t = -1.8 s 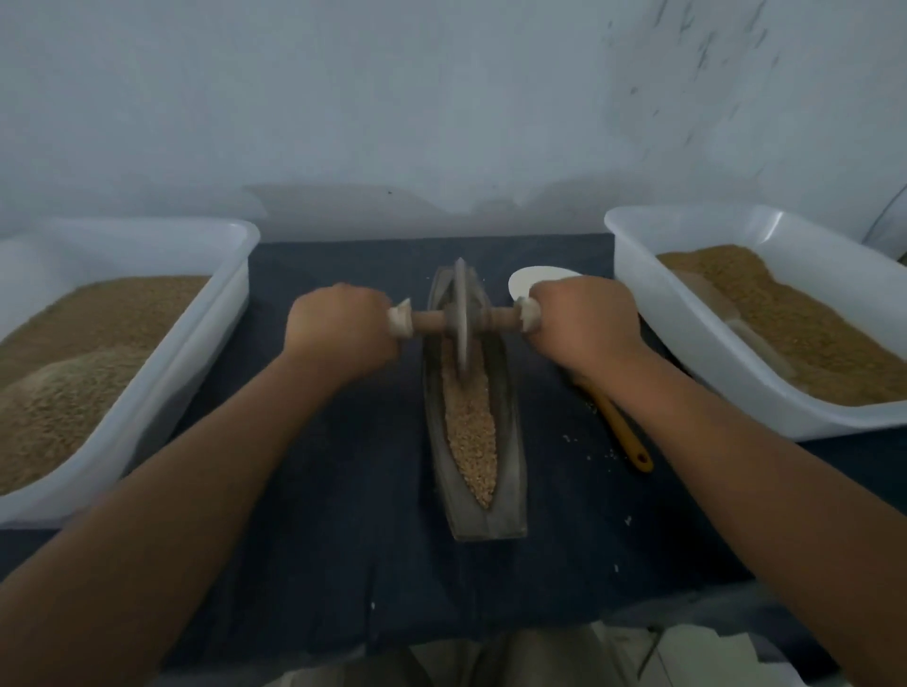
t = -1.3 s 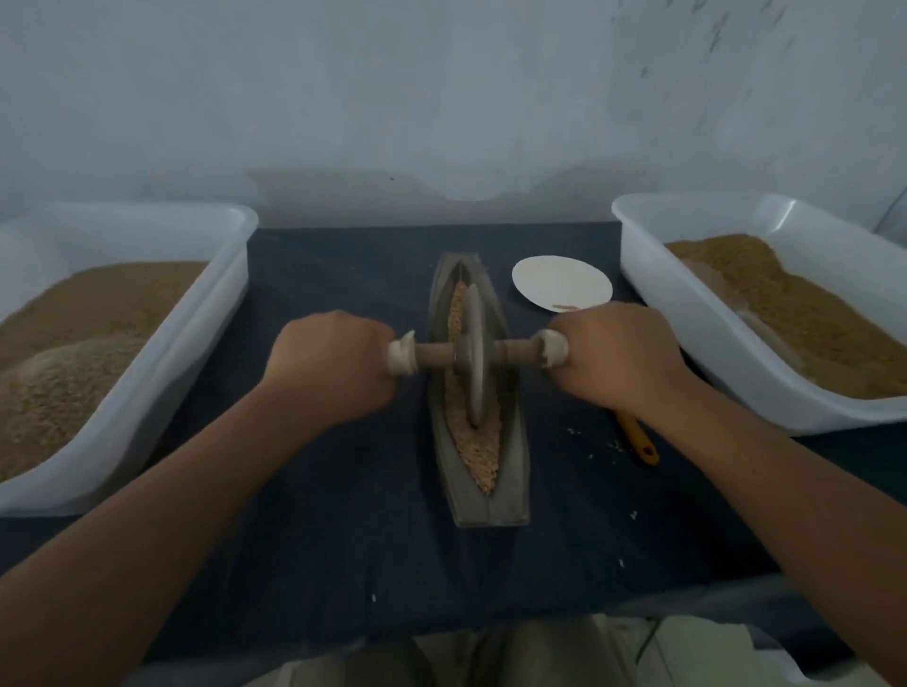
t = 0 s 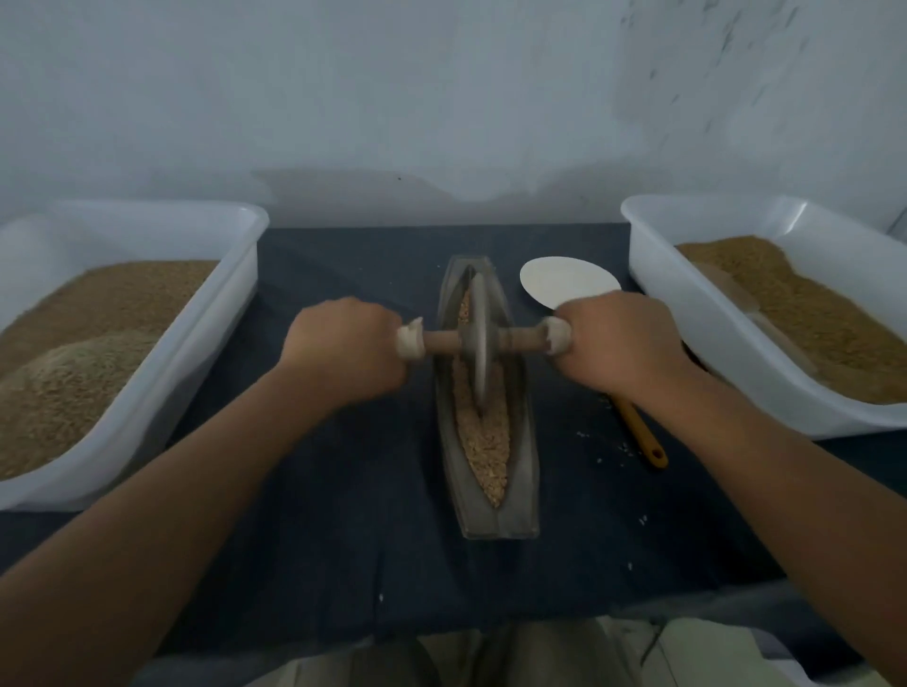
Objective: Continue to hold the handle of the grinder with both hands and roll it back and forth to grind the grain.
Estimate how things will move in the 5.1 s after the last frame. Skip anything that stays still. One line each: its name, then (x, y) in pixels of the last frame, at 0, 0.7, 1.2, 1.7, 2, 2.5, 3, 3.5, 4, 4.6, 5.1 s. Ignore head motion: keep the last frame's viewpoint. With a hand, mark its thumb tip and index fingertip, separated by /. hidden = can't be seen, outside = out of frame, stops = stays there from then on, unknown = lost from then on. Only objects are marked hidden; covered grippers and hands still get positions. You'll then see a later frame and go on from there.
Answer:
metal grinding wheel with wooden handles: (482, 340) (478, 303) (480, 336) (486, 363) (483, 307) (474, 299) (479, 335) (488, 365) (484, 378) (494, 375) (480, 340)
left hand: (399, 353)/(375, 357) (406, 317)/(383, 320) (402, 357)/(374, 357) (396, 377)/(368, 381) (410, 319)/(386, 315) (408, 315)/(385, 314) (401, 350)/(378, 352) (394, 380)/(369, 379) (388, 402)/(358, 401) (392, 391)/(366, 392) (396, 365)/(374, 364)
right hand: (552, 339)/(579, 349) (547, 310)/(568, 320) (548, 334)/(572, 344) (566, 375)/(591, 378) (548, 310)/(565, 322) (544, 301)/(564, 313) (552, 335)/(574, 346) (567, 384)/(592, 387) (578, 390)/(599, 391) (578, 398)/(587, 399) (558, 351)/(577, 354)

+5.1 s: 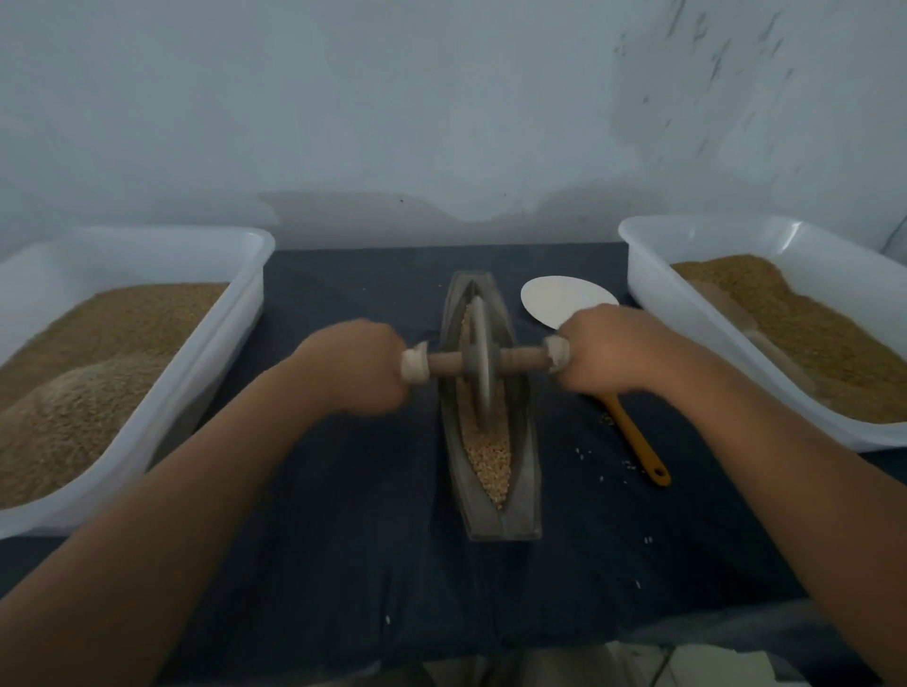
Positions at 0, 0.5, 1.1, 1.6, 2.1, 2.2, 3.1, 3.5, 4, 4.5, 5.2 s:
metal grinding wheel with wooden handles: (482, 361) (488, 324) (486, 321) (482, 323) (482, 341) (482, 316) (490, 401) (486, 330) (482, 321) (484, 347) (487, 319)
left hand: (400, 386)/(378, 386) (424, 332)/(392, 326) (422, 331)/(394, 329) (418, 332)/(390, 334) (408, 360)/(382, 360) (421, 327)/(391, 327) (400, 422)/(367, 425) (416, 343)/(390, 343) (413, 334)/(389, 334) (411, 356)/(382, 363) (423, 330)/(394, 330)
right hand: (559, 371)/(578, 374) (550, 333)/(566, 342) (548, 325)/(567, 336) (549, 324)/(569, 337) (547, 340)/(571, 351) (541, 320)/(567, 333) (578, 408)/(606, 411) (552, 333)/(571, 345) (549, 320)/(568, 335) (551, 342)/(571, 355) (547, 324)/(566, 337)

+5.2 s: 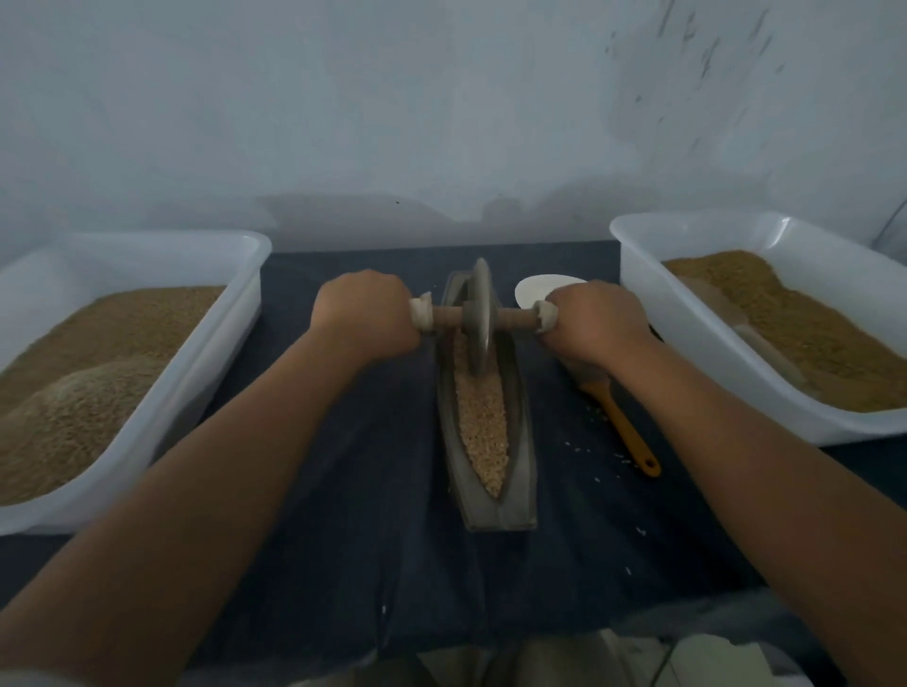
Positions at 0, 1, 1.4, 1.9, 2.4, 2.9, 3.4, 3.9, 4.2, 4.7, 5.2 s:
metal grinding wheel with wooden handles: (480, 317) (481, 371) (489, 395) (481, 363) (481, 331) (477, 317) (474, 326) (479, 357) (483, 356) (481, 328) (480, 316)
left hand: (417, 329)/(388, 329) (402, 382)/(370, 392) (400, 402)/(362, 411) (399, 373)/(372, 378) (411, 335)/(387, 340) (410, 327)/(389, 333) (405, 339)/(381, 344) (399, 373)/(375, 380) (404, 366)/(378, 371) (414, 338)/(387, 343) (416, 327)/(390, 326)
right hand: (540, 321)/(559, 334) (553, 377)/(581, 381) (575, 404)/(600, 411) (557, 367)/(579, 378) (547, 332)/(565, 352) (543, 315)/(562, 330) (545, 327)/(564, 340) (548, 354)/(569, 365) (555, 354)/(576, 369) (547, 332)/(566, 345) (549, 315)/(567, 330)

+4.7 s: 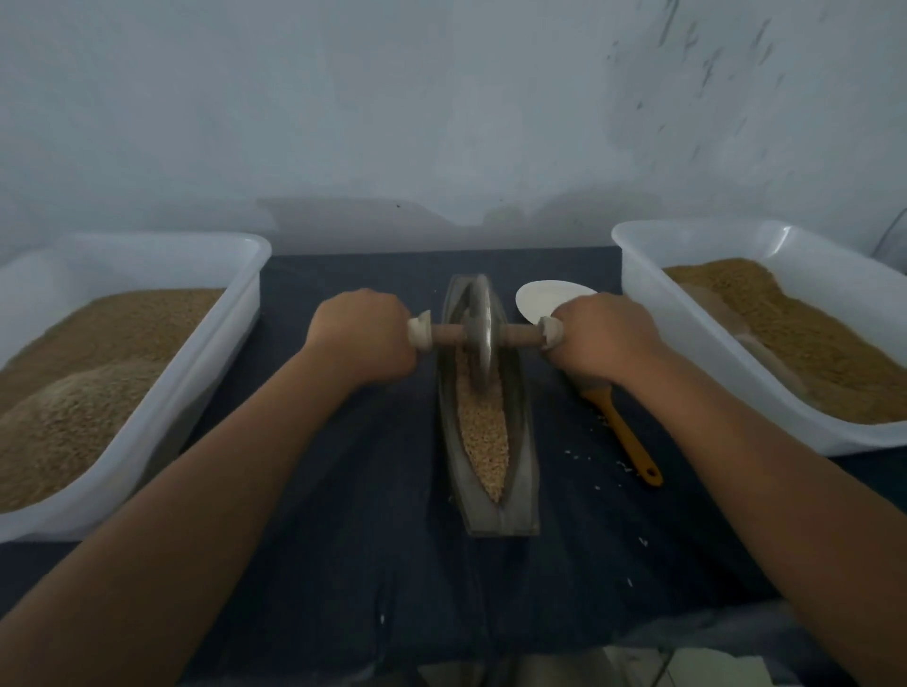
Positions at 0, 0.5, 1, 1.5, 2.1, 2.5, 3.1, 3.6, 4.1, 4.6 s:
metal grinding wheel with wooden handles: (482, 334) (481, 321) (481, 325) (488, 334) (480, 326) (488, 394) (487, 377) (480, 399) (491, 410) (473, 373)
left hand: (415, 343)/(388, 348) (417, 332)/(390, 331) (417, 334)/(387, 339) (416, 341)/(390, 340) (408, 338)/(386, 342) (397, 409)/(366, 412) (405, 390)/(374, 391) (393, 419)/(361, 428) (390, 424)/(359, 427) (397, 390)/(374, 396)
right hand: (548, 338)/(568, 352) (550, 322)/(569, 337) (545, 324)/(563, 338) (551, 338)/(567, 354) (549, 325)/(568, 341) (566, 401)/(591, 405) (560, 388)/(581, 397) (566, 390)/(590, 398) (582, 414)/(610, 424) (559, 372)/(578, 379)

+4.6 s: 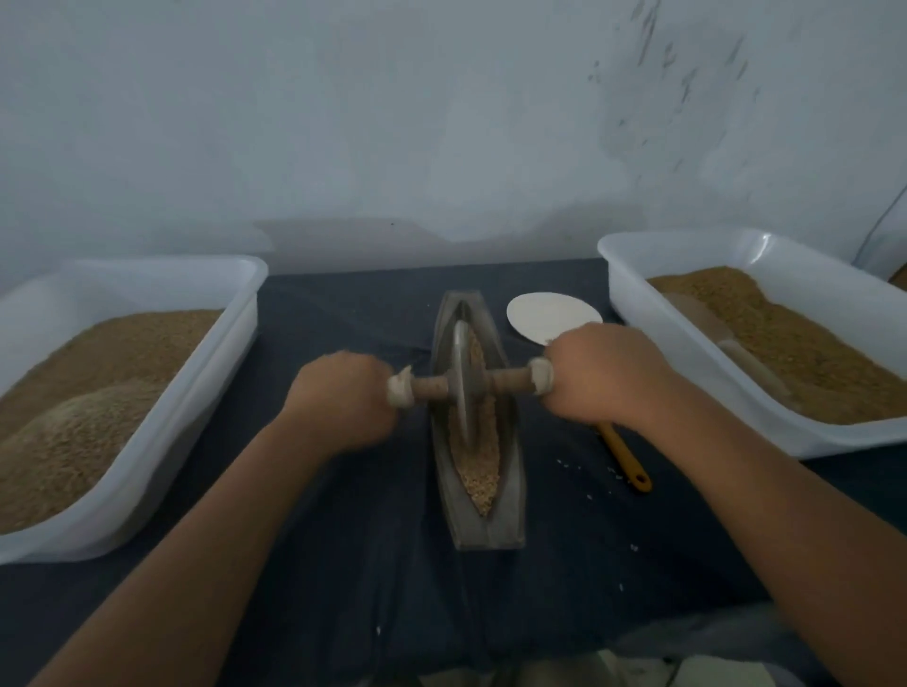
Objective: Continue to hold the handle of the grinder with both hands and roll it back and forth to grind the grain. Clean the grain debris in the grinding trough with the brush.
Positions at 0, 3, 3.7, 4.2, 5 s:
metal grinding wheel with wooden handles: (465, 384) (448, 387) (439, 354) stops
orange-handled brush: (615, 442) (497, 309) (609, 370) (526, 364) (508, 389)
left hand: (392, 402)/(369, 409) (391, 409)/(371, 434) (391, 395)/(392, 396) (384, 395)/(385, 393) (383, 389)/(367, 418)
right hand: (548, 381)/(567, 388) (490, 296)/(513, 317) (656, 299)/(637, 348) (548, 302)/(539, 348) (509, 322)/(514, 373)

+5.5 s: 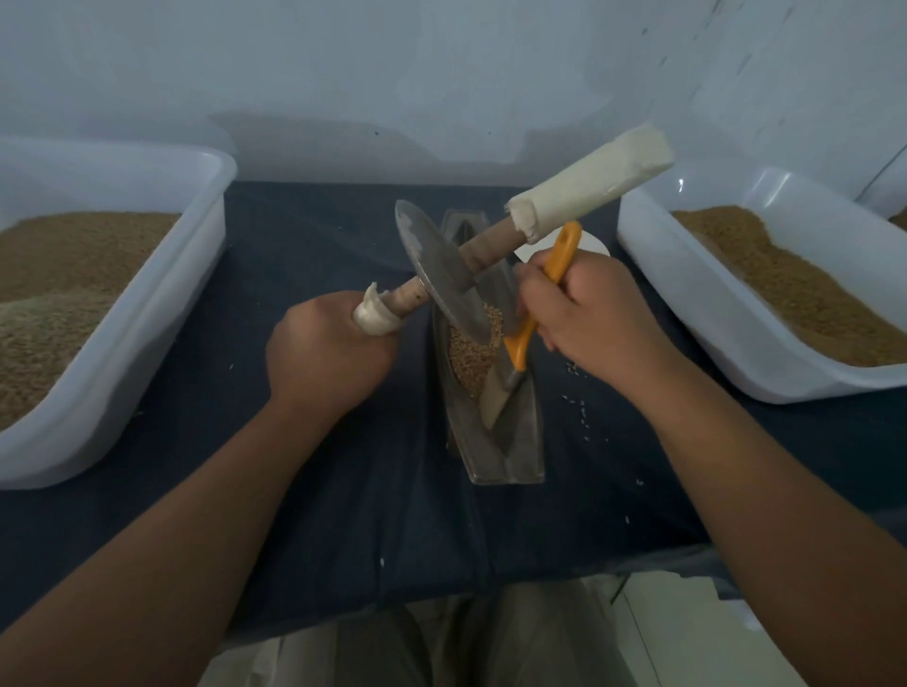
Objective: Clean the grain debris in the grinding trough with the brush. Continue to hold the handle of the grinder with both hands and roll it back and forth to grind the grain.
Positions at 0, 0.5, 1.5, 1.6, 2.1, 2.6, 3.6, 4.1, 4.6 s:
metal grinding wheel with wooden handles: (445, 272) (448, 275) (455, 299) (459, 303) (471, 326) (484, 288) (479, 258) (477, 274) (475, 292)
orange-handled brush: (526, 329) (594, 297) (675, 356) stops
left hand: (386, 315)/(382, 318) (383, 319)/(374, 335) (387, 325)/(366, 354) (392, 318)/(363, 352) (392, 344)/(359, 350) (410, 293)/(383, 294) (423, 263)/(386, 263) (400, 280)/(378, 282) (395, 307)/(371, 307)
right hand: (519, 264)/(536, 318) (624, 225)/(598, 282) (630, 403)/(623, 328) (655, 342)/(671, 268) (563, 330)/(590, 321) (547, 300)/(566, 310) (541, 258)/(559, 273) (543, 268)/(568, 287) (542, 284)/(568, 301)

